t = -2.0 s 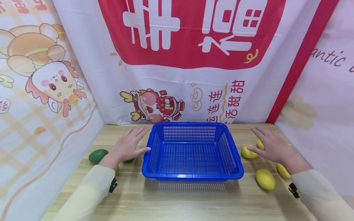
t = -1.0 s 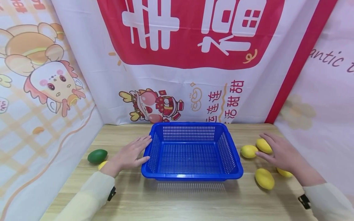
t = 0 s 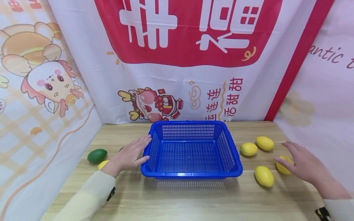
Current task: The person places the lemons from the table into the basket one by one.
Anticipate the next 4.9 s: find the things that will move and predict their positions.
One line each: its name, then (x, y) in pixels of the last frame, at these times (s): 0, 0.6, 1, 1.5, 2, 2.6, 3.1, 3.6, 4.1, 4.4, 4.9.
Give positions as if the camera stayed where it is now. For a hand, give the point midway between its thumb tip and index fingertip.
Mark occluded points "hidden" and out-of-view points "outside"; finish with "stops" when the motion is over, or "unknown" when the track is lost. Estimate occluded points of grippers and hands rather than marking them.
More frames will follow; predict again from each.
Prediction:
yellow lemon: (284, 165) (284, 165) (284, 163) (284, 163) (284, 162) (283, 162) (283, 159) (282, 152) (280, 146) (279, 143) (275, 138)
right hand: (276, 152) (276, 157) (275, 159) (277, 162) (278, 162) (278, 162) (275, 157) (277, 152) (276, 145) (276, 142) (272, 137)

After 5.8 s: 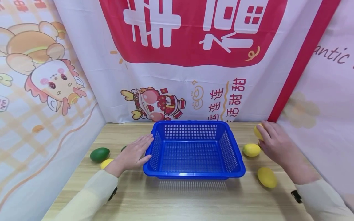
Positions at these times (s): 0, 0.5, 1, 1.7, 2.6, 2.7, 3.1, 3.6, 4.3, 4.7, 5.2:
yellow lemon: (260, 132) (247, 130) (236, 130) (221, 132) (206, 138) (205, 140) (204, 146) (205, 148) (207, 152) (212, 165) (212, 165)
right hand: (256, 132) (242, 130) (231, 130) (217, 132) (202, 140) (201, 140) (200, 146) (199, 149) (198, 148) (200, 147) (206, 144)

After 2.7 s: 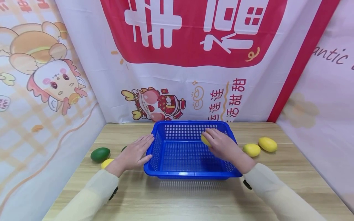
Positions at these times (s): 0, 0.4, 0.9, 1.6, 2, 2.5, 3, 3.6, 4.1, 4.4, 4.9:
yellow lemon: (207, 139) (206, 145) (206, 148) (208, 151) (214, 165) stops
right hand: (201, 140) (201, 146) (200, 149) (199, 148) (201, 147) (206, 144) (216, 140) (232, 136) (244, 141) (248, 146) (251, 154)

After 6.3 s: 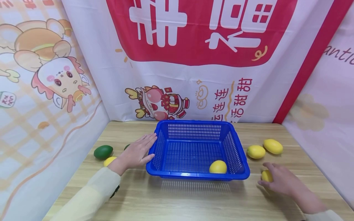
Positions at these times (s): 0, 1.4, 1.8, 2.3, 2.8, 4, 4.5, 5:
yellow lemon: (269, 178) (268, 178) (267, 176) (267, 170) (267, 162) (260, 145) (258, 141) (253, 137)
right hand: (257, 173) (260, 177) (259, 176) (259, 169) (259, 161) (254, 145) (253, 140) (247, 137)

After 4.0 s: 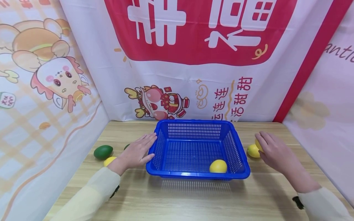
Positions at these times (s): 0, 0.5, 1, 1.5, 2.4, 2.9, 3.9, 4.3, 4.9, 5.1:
yellow lemon: (261, 144) (259, 140) (253, 137) (247, 135) (229, 135) (220, 137) (212, 145) (209, 147) stops
right hand: (255, 145) (253, 139) (247, 137) (239, 134) (222, 134) (212, 137) (204, 144) (202, 147) (201, 150) (201, 150)

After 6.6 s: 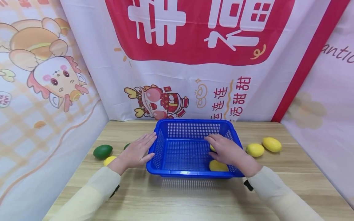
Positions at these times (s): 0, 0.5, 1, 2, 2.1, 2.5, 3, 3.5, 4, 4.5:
right hand: (203, 146) (207, 143) (219, 135) (243, 131) (244, 132) (244, 136) (244, 143) (244, 147) (243, 150) (244, 150)

